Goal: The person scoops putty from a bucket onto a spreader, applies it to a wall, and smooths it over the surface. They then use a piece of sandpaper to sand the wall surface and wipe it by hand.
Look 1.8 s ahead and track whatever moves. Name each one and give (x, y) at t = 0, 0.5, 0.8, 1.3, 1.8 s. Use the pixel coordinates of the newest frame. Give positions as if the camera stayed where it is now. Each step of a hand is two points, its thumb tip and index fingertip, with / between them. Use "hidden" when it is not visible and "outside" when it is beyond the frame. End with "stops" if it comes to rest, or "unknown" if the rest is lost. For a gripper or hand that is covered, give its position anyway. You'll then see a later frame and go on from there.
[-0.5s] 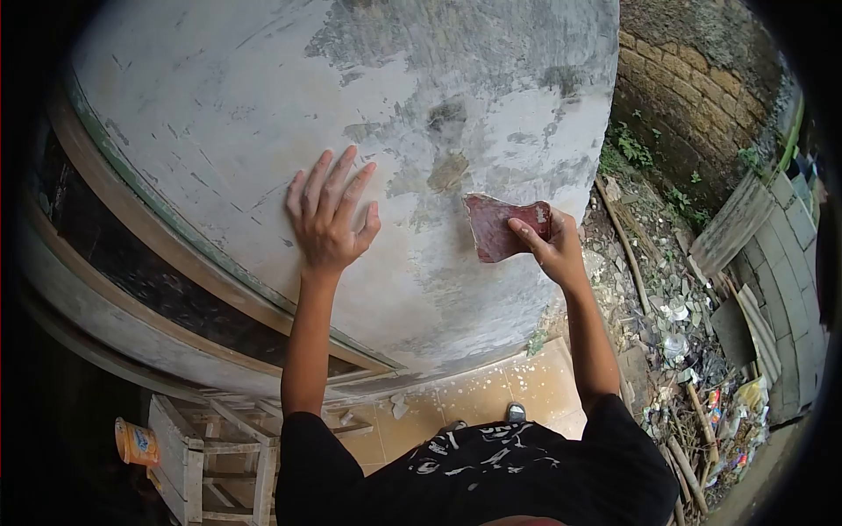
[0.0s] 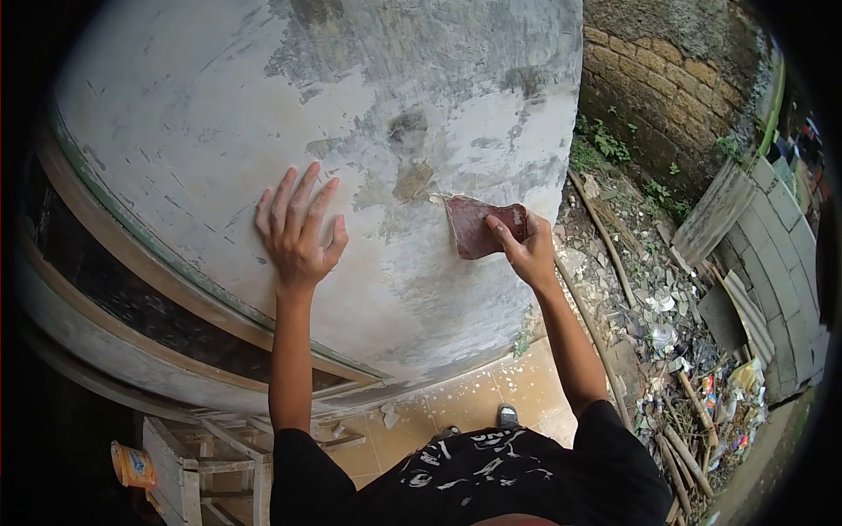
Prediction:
reddish-brown putty spreader: (482, 226) (540, 248) (555, 220) (551, 213) (583, 212)
left hand: (335, 215)/(334, 181) (413, 237)/(419, 220) (411, 228)/(412, 206) stops
right hand: (491, 223)/(496, 225) (549, 240)/(549, 241) (564, 212)/(564, 213) (559, 197)/(560, 201) (590, 214)/(590, 202)

